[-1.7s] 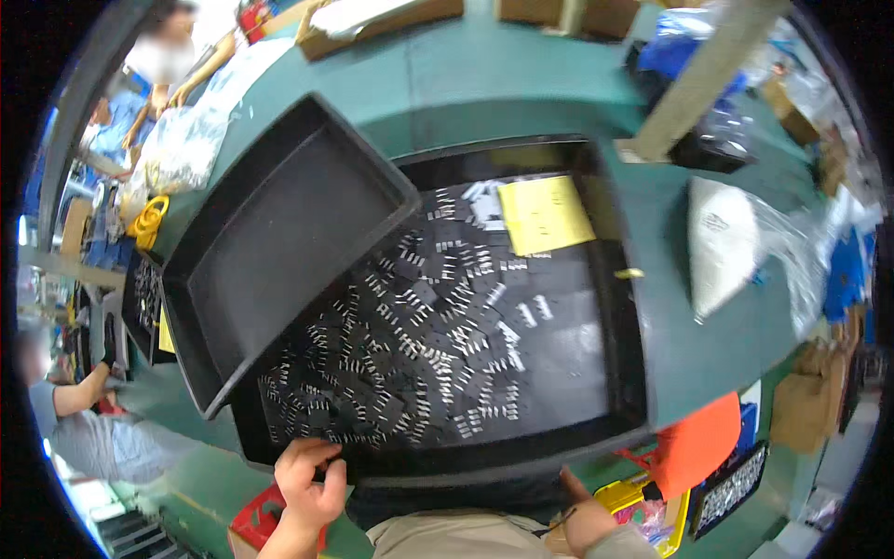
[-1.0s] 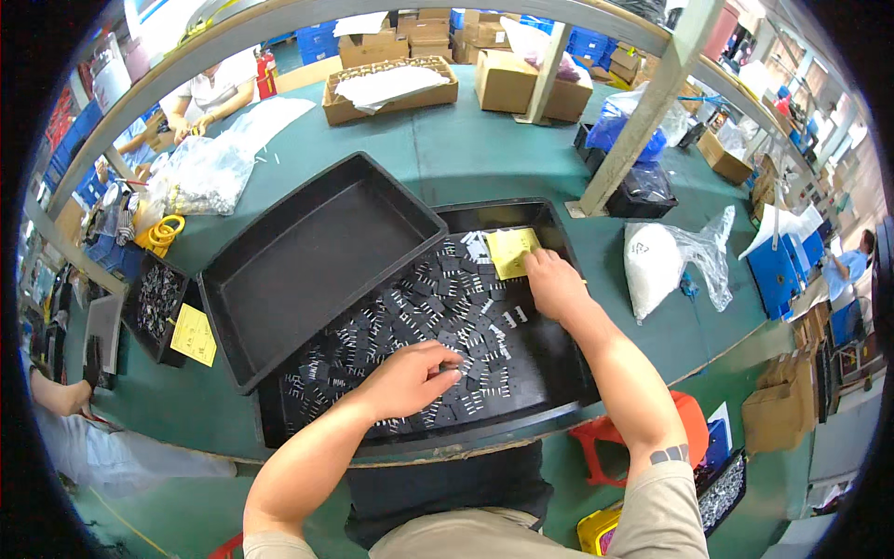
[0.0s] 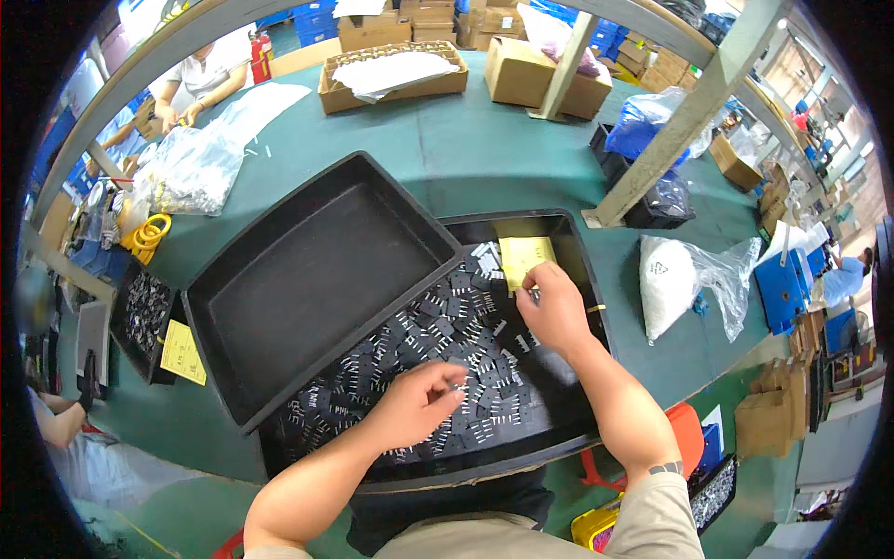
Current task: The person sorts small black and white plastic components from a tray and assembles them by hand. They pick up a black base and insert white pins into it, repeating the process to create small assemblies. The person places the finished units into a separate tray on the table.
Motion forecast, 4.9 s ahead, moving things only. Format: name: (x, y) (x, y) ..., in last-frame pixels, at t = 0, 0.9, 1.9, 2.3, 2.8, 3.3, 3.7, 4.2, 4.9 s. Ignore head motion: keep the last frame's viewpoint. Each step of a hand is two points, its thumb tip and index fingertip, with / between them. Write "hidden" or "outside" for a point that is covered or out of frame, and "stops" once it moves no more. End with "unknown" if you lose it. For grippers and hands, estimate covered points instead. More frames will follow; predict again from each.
left hand: (458, 398)/(465, 376) (414, 379)/(425, 363) (345, 351)/(333, 336) (348, 355)/(336, 320) (447, 397)/(455, 365) (450, 410)/(450, 358) (454, 434)/(443, 357) (454, 429)/(452, 365) (459, 413)/(456, 358)
right hand: (521, 293)/(530, 288) (521, 291)/(531, 280) (531, 279)/(539, 271) (532, 279)/(540, 274) (527, 284)/(531, 284) (519, 280)/(520, 275) (518, 278)/(519, 275) (523, 284)/(527, 281) (529, 282)/(537, 282)

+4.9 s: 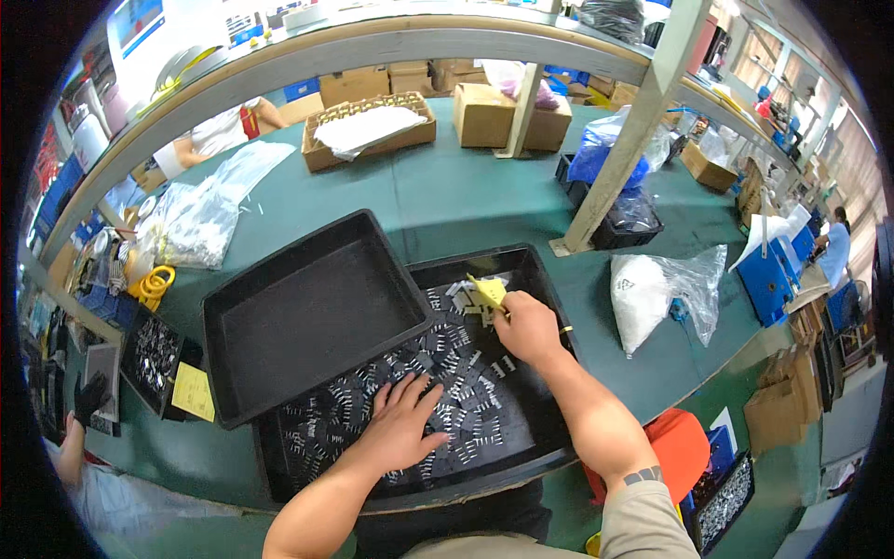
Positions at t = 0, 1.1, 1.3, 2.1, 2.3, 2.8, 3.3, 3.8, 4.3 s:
yellow paper tag: (489, 291) (458, 417) (460, 417) (461, 417) (460, 415) (462, 416) (457, 437) (461, 447) (461, 449)
small yellow tape strip: (566, 328) (563, 328) (566, 328) (565, 327) (562, 328) (533, 337) (451, 404) stops
left hand: (443, 437)/(436, 388) (439, 413)/(446, 396) (442, 413)/(449, 396) (443, 412)/(447, 395) (442, 410)/(446, 395) (444, 411)/(447, 397) (449, 423)/(453, 411) (455, 433)/(459, 425) (460, 428)/(464, 425)
right hand: (497, 314)/(505, 312) (574, 325)/(561, 332) (580, 325)/(568, 330) (574, 323)/(581, 324) (570, 323)/(576, 321) (543, 333)/(550, 334) (463, 400)/(470, 397) (452, 400)/(460, 395) (452, 402)/(459, 396)

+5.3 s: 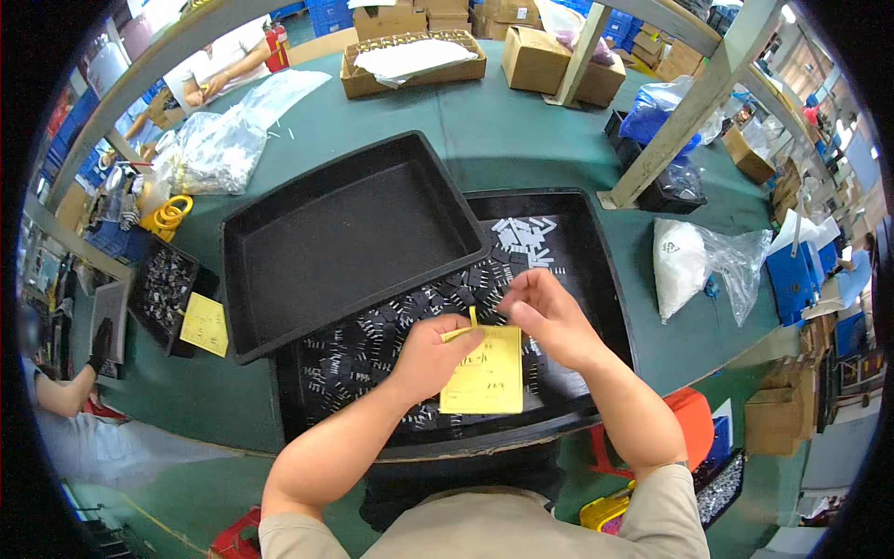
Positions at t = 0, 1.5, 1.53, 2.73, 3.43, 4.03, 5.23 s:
yellow paper tag: (483, 372) (470, 172) (468, 173) (454, 184) (466, 192) (475, 186) (475, 186)
small yellow tape strip: (472, 317) (446, 171) stops
left hand: (481, 334)/(483, 343) (432, 173)/(414, 162) (431, 174)/(413, 162) (415, 167)/(406, 188) (428, 176)/(402, 188) (327, 331)/(314, 293) (417, 416)/(418, 368)
right hand: (503, 313)/(508, 293) (483, 157)/(499, 140) (483, 158)/(498, 140) (471, 172)/(485, 148) (505, 166)/(512, 155) (503, 250)/(510, 248) (472, 391)/(451, 362)

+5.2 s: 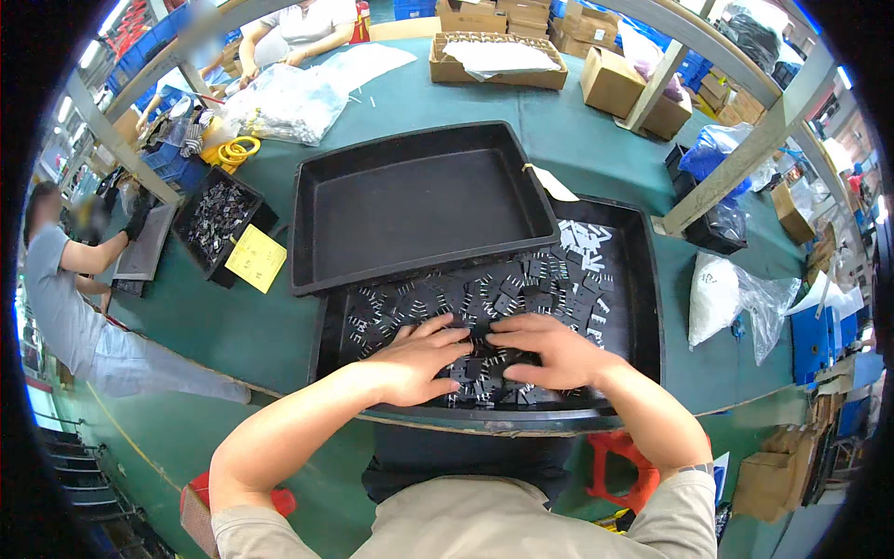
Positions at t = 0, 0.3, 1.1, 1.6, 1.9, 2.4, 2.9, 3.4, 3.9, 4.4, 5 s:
small black pinned bases: hidden hidden (527, 319) (502, 311) (500, 314) (511, 300) (512, 305) (498, 295) (498, 310) (487, 306) (492, 303)
left hand: (452, 385)/(463, 339) (452, 378)/(462, 318) (525, 339)/(528, 321) (504, 313)/(504, 323) (499, 312)/(501, 321) (499, 300)/(501, 313) (504, 306)/(512, 301) (492, 295)/(498, 303) (496, 308)/(500, 317) (487, 304)/(490, 315) (489, 297)/(490, 309)
right hand: (512, 369)/(499, 337) (560, 365)/(566, 301) (539, 326)/(540, 330) (544, 309)/(542, 294) (531, 318)/(524, 299) (524, 302)/(520, 305) (520, 306)/(519, 308) (541, 305)/(545, 300) (560, 259)/(561, 233) (706, 295)/(716, 288) (805, 257)/(797, 272)

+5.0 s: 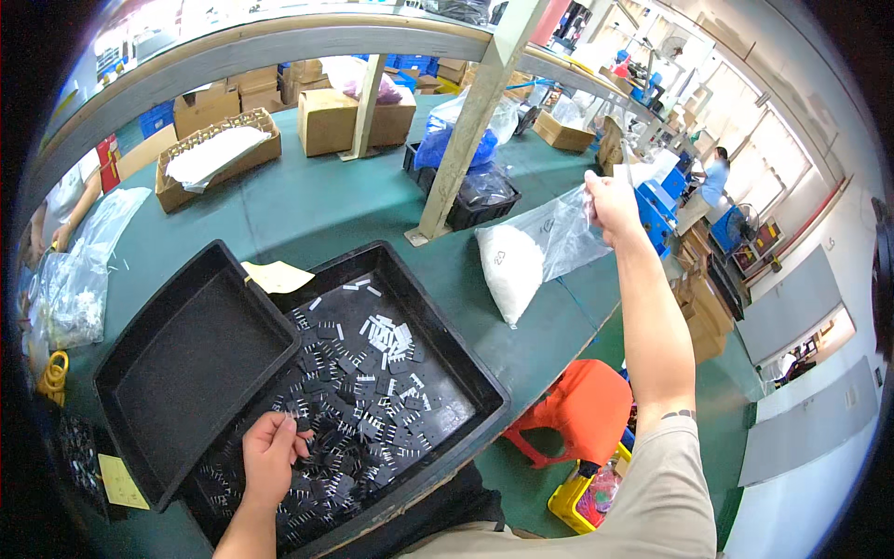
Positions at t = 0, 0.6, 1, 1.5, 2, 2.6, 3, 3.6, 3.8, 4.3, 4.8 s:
handful of white plastic strips: hidden hidden hidden hidden hidden (530, 245) (565, 257) (592, 275) (618, 288) (414, 384) (358, 413)
left hand: (290, 418)/(298, 428) (295, 422)/(304, 430) (297, 422)/(305, 429) (406, 465)/(408, 454) (367, 448)/(363, 440) (338, 442)/(335, 441) (324, 431)/(328, 435) (317, 437)/(316, 445) (326, 439)/(324, 447) (340, 444)/(338, 439) (339, 438)/(336, 428)
right hand: (585, 174)/(583, 193) (580, 236)/(574, 237) (530, 253)/(529, 249) (511, 269)/(525, 236) (506, 264)/(513, 240) (533, 255)/(525, 234) (542, 251)/(535, 245) (575, 259)/(575, 259) (599, 275)/(601, 273) (419, 396)/(416, 377) (387, 394)/(382, 370)

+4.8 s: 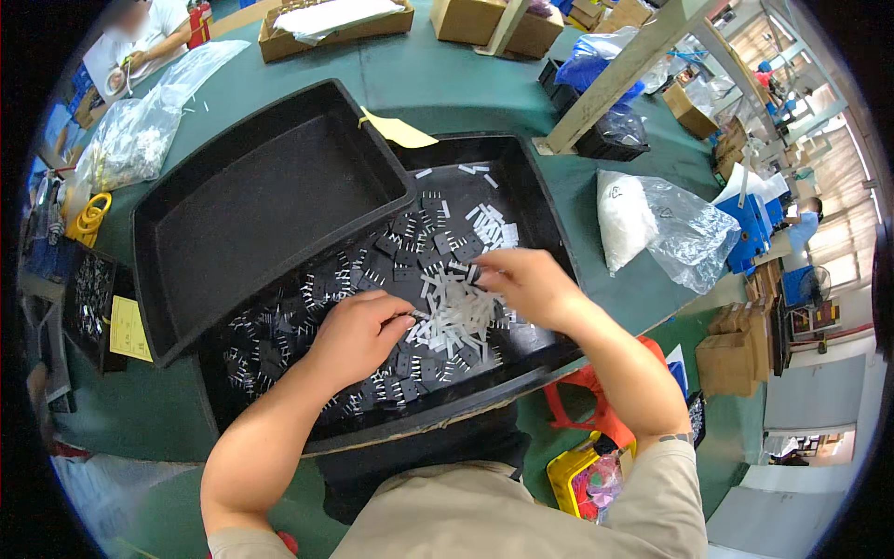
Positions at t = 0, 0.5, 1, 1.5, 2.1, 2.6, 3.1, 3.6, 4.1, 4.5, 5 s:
black bases with white strips: hidden hidden hidden (432, 331) (437, 330) (433, 327) (421, 317) (415, 308) (420, 327) (417, 318) (415, 307)
black base with white strip: hidden hidden (513, 294) (506, 289) (457, 336) (437, 330) hidden hidden hidden hidden hidden
black base with white strip: hidden hidden hidden hidden hidden hidden (458, 275) (445, 301) hidden hidden hidden
black base with white strip: hidden hidden hidden hidden hidden hidden hidden hidden hidden (482, 283) (447, 317)
left hand: (409, 324)/(408, 313) (418, 345)/(422, 330) (433, 363)/(436, 343) (429, 339)/(432, 343) (430, 340)/(433, 340) (426, 337)/(429, 341) (416, 327)/(416, 331) (412, 318)/(414, 323) (413, 337)/(416, 336) (412, 327)/(412, 331) (411, 316)/(413, 321)
right hand: (477, 291)/(478, 264) (528, 275)/(524, 263) (522, 303)/(521, 286) (509, 313)/(512, 295) (464, 340)/(464, 331) (443, 336)/(449, 322) (462, 291)/(461, 268) (453, 311)/(447, 292) (458, 312)/(459, 299) (481, 295)/(484, 274) (447, 327)/(447, 290)

